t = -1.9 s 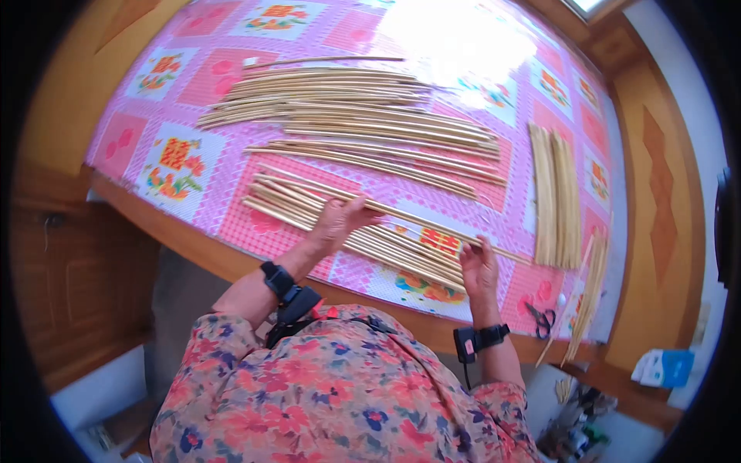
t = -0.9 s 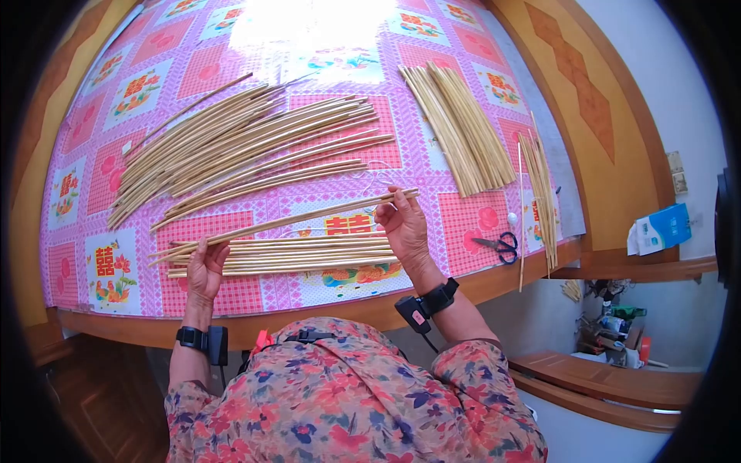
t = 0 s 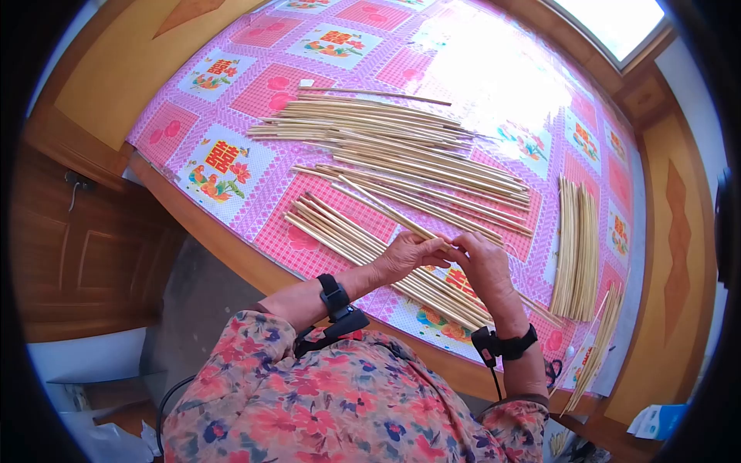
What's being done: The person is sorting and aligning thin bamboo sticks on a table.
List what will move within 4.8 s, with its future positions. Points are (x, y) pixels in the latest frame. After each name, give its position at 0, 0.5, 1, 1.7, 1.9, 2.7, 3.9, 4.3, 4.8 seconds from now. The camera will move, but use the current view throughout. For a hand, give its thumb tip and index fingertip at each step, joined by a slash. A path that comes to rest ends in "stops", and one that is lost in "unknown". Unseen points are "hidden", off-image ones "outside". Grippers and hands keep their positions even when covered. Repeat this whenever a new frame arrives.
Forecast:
thin bamboo stick: (446, 247) (588, 203) (457, 228) (455, 245) (453, 247) (452, 255) (430, 248) (426, 250) (412, 248)
thin bamboo stick: (443, 249) (441, 236) (450, 235) (452, 249) (451, 251) (450, 258) (429, 250) (425, 253) (412, 250)
left hand: (439, 237)/(451, 238) (434, 222)/(448, 222) (426, 215)/(439, 211) (397, 215)/(407, 218) (396, 219)/(407, 220) (401, 223)/(409, 226) (403, 226)/(410, 232) (402, 225)/(410, 232) (386, 242)/(383, 243)
right hand: (453, 248)/(459, 245) (607, 211)/(603, 201) (505, 242)/(493, 241) (514, 264)/(504, 256) (511, 266)/(505, 259) (513, 279)/(507, 276) (471, 285)/(466, 285) (438, 262)/(440, 249) (426, 258)/(425, 248)

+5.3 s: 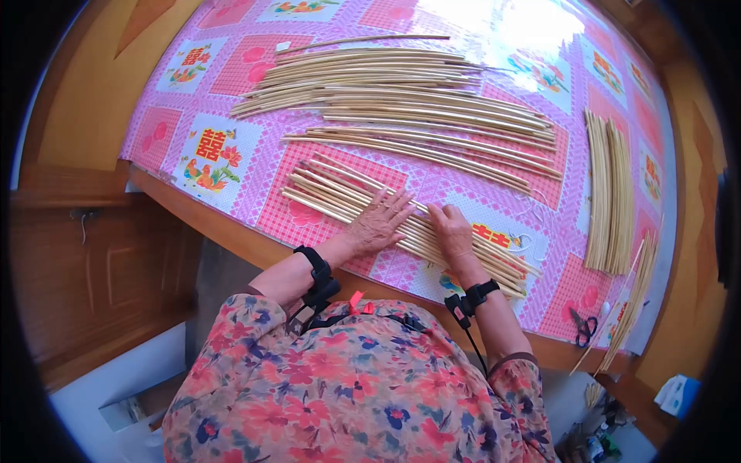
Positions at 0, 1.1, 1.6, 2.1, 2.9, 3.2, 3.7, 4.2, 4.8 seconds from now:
thin bamboo stick: (423, 208) (419, 206) (407, 203) (409, 203) (412, 208) (414, 208) (417, 206) (440, 212) (441, 191)
thin bamboo stick: (423, 212) (418, 209) (407, 207) (410, 207) (412, 212) (414, 211) (417, 209) (439, 215) (443, 193)
thin white string: (515, 241) (515, 241) (515, 241) (515, 241) (515, 241) (422, 204) (423, 206) (429, 213) (454, 213)
left hand: (398, 230)/(406, 199) (393, 229)/(404, 196) (396, 227)/(402, 195) (398, 229)/(407, 196) (396, 228)/(407, 199) (397, 227)/(408, 199) (401, 224)/(411, 197) (433, 208)/(427, 214) (421, 195)/(415, 207)
right hand: (425, 210)/(424, 201) (413, 208)/(413, 197) (412, 205)/(412, 195) (415, 208)/(417, 200) (417, 208)/(419, 203) (425, 209)/(426, 202) (425, 208)/(429, 205) (441, 213)/(444, 208) (478, 226)/(480, 219)

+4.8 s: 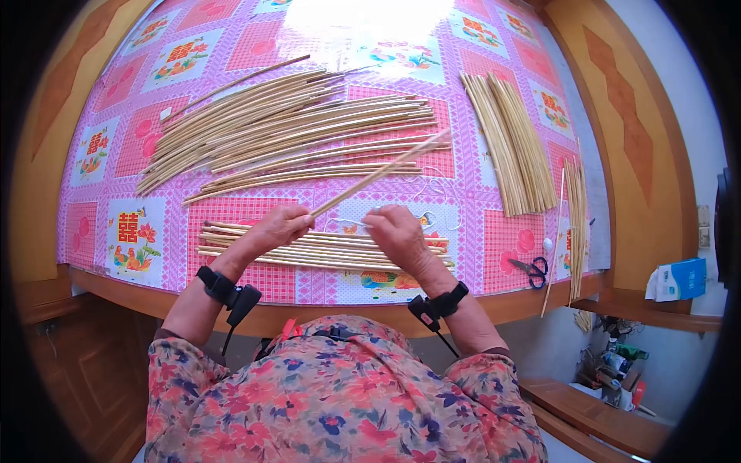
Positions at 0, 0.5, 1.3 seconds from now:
thin bamboo stick: (330, 205) (342, 194) (349, 189)
thin bamboo stick: (332, 206) (344, 195) (351, 190)
thin white string: (351, 221) (395, 205) (430, 215)
left hand: (312, 215)/(311, 228) (318, 215)/(320, 227) (327, 210)/(331, 221)
right hand: (373, 225)/(370, 218) (437, 187)/(435, 187) (540, 170)/(538, 167)

